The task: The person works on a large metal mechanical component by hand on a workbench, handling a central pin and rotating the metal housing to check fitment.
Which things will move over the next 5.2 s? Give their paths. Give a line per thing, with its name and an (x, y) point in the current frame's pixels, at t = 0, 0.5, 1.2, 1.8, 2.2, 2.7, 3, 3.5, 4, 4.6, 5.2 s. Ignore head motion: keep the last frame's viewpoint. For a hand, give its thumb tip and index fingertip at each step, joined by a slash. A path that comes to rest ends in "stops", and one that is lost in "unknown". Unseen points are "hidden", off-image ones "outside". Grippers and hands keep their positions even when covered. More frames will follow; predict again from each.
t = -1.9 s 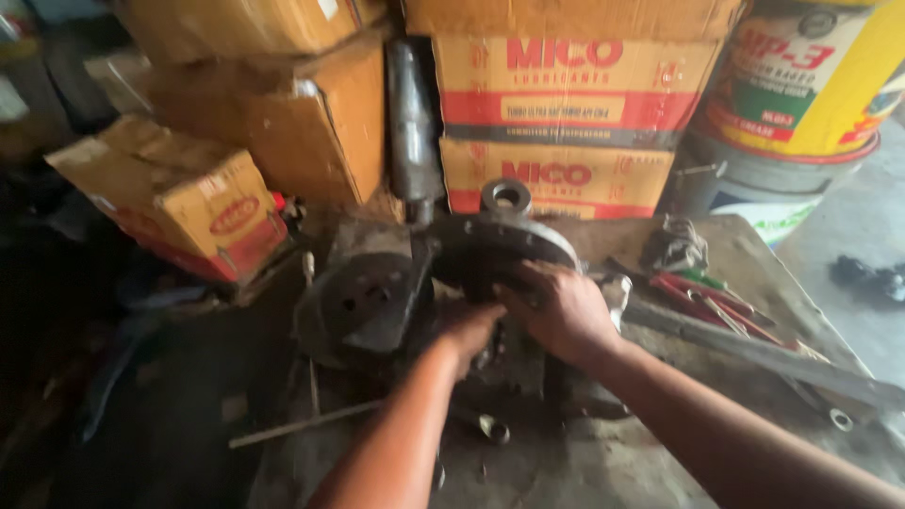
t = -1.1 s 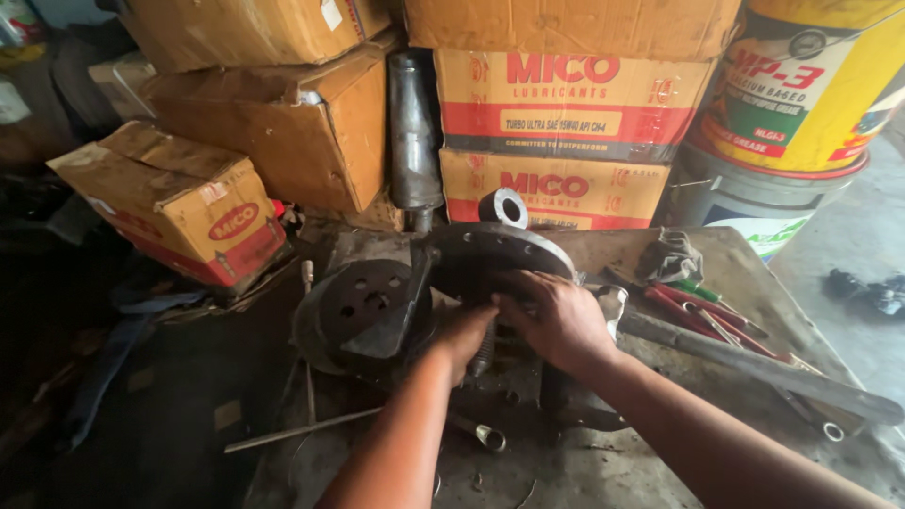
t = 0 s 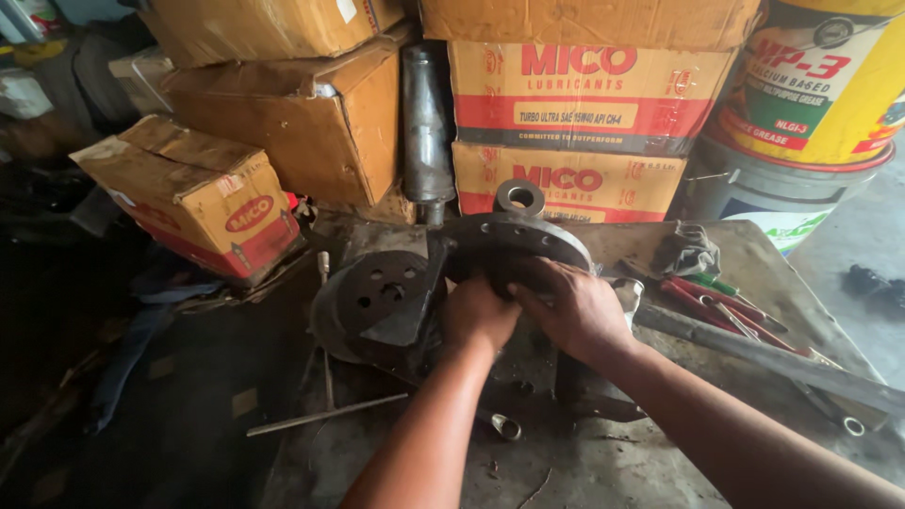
metal housing with round perforated flange: (488, 254) (489, 257) (489, 256) (489, 256) (486, 254) (492, 251) (488, 258) (491, 255) (489, 248) (501, 264) (510, 266)
threaded metal pin with ring end: (519, 201) (521, 200) (522, 197) (522, 196) (518, 199) (521, 198) (518, 204) (519, 199) (520, 194) (477, 207) (483, 209)
left hand: (519, 294)/(494, 287) (498, 278)/(504, 295) (519, 297)/(493, 293) (498, 272)/(509, 283) (512, 288)/(486, 295) (497, 272)/(504, 289) (513, 288)/(497, 281) (499, 284)/(500, 293) (502, 281)/(510, 291) (506, 286)/(495, 275) (517, 285)/(506, 300)
right hand: (515, 292)/(519, 262) (515, 292)/(517, 264) (515, 292)/(516, 264) (514, 292)/(517, 262) (516, 291)/(523, 258) (513, 295)/(515, 268) (513, 292)/(516, 260) (513, 295)/(519, 279) (523, 348)/(523, 286) (548, 349)/(534, 306) (497, 337)/(529, 319)

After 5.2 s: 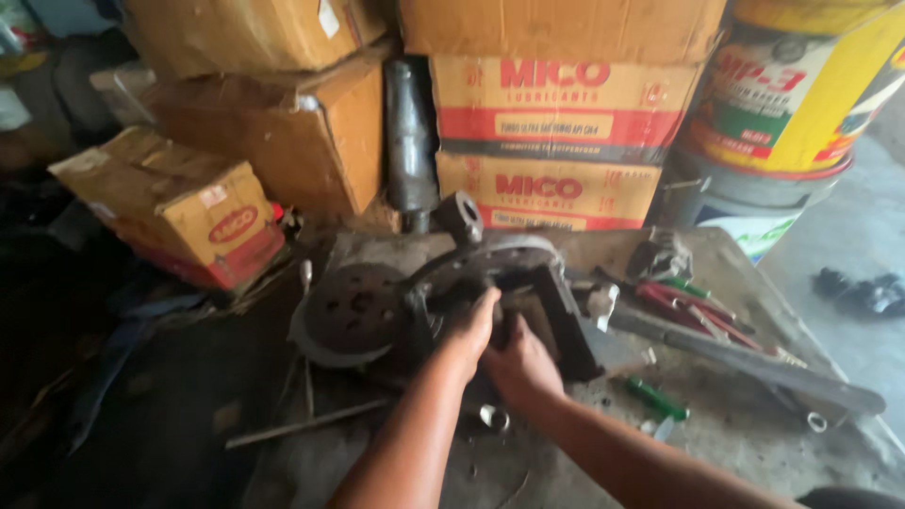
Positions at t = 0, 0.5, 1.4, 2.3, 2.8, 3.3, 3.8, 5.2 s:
metal housing with round perforated flange: (488, 271) (486, 263) (488, 269) (490, 271) (490, 266) (490, 265) (492, 251) (493, 256)
left hand: (495, 290)/(486, 306) (492, 281)/(476, 299) (496, 282)/(470, 291) (492, 285)/(475, 300) (494, 280)/(476, 298) (497, 283)/(474, 301) (501, 270)/(484, 284) (504, 278)/(470, 287)
right hand: (475, 342)/(507, 323) (479, 330)/(500, 300) (483, 324)/(477, 306) (490, 329)/(499, 298) (493, 345)/(513, 288) (490, 335)/(505, 290) (487, 318)/(488, 308) (490, 323)/(512, 284)

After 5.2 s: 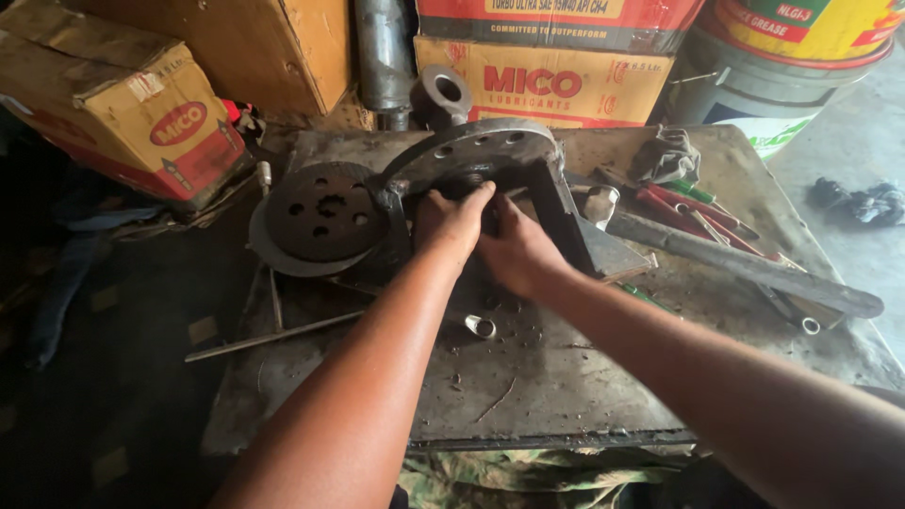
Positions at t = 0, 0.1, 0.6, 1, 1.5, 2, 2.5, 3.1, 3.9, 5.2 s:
left hand: (490, 183)/(452, 195) (484, 177)/(460, 195) (490, 184)/(456, 196) (490, 185)/(451, 205) (470, 178)/(464, 202) (480, 184)/(467, 204) stops
right hand: (473, 234)/(499, 191) (471, 229)/(470, 199) (482, 244)/(497, 198) (477, 255)/(495, 204) (464, 256)/(493, 206) (470, 239)/(466, 237) (469, 261)/(495, 201) (466, 254)/(501, 205) (467, 260)/(502, 210) (463, 249)/(460, 250)

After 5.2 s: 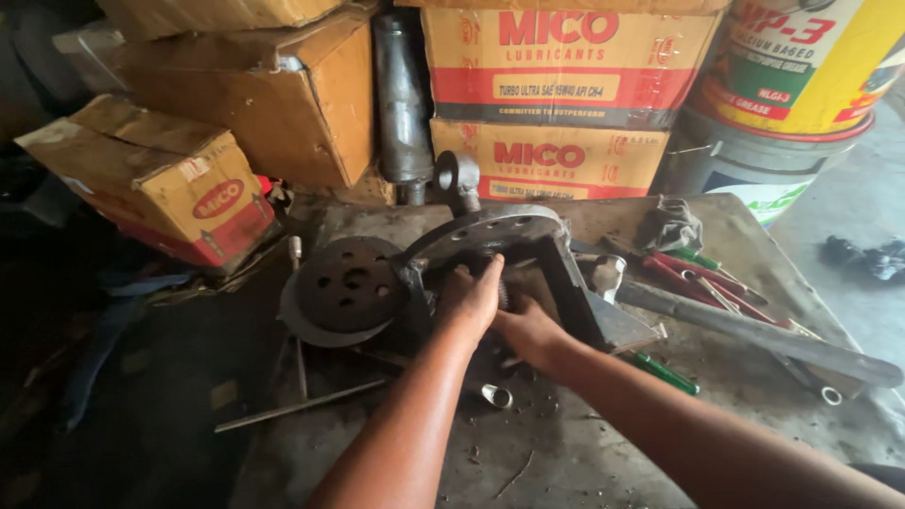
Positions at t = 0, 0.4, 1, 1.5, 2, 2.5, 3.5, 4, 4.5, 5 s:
right hand: (481, 316)/(478, 316) (476, 308)/(467, 291) (486, 315)/(491, 322) (485, 310)/(479, 281) (474, 330)/(485, 280) (478, 325)/(496, 269) (492, 317)/(480, 307) (491, 313)/(491, 300) (484, 322)/(476, 310) (480, 311)/(479, 269)

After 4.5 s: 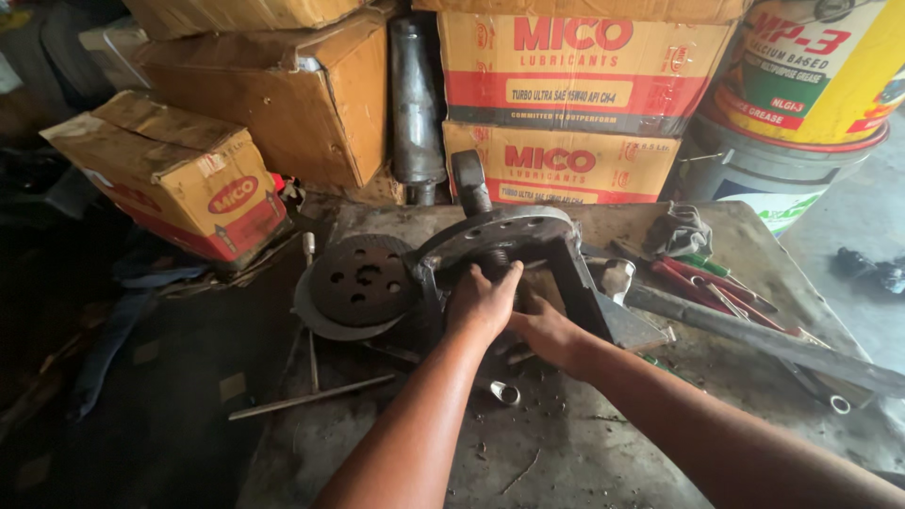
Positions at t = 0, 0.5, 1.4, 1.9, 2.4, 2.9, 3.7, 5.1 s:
right hand: (491, 319)/(483, 308) (488, 307)/(487, 267) (487, 314)/(484, 302) (492, 317)/(484, 325) (490, 304)/(499, 290) (486, 311)/(490, 304) (484, 310)/(495, 276) (482, 309)/(493, 259)

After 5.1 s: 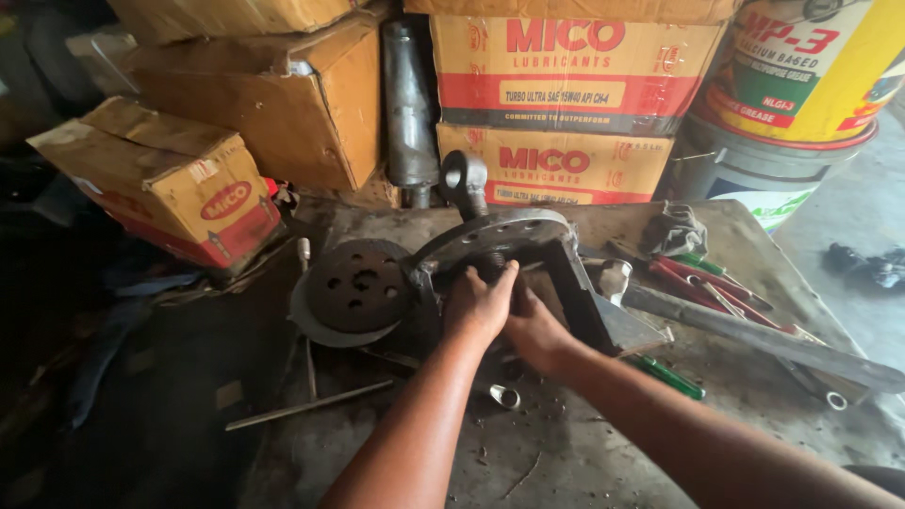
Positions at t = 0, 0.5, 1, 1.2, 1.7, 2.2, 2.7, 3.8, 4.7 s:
right hand: (484, 312)/(494, 262) (486, 308)/(483, 277) (481, 320)/(481, 295) (481, 325)/(485, 309) (480, 318)/(491, 284) (490, 323)/(510, 284) (494, 316)/(515, 277) (490, 324)/(489, 308) (493, 315)/(486, 300)

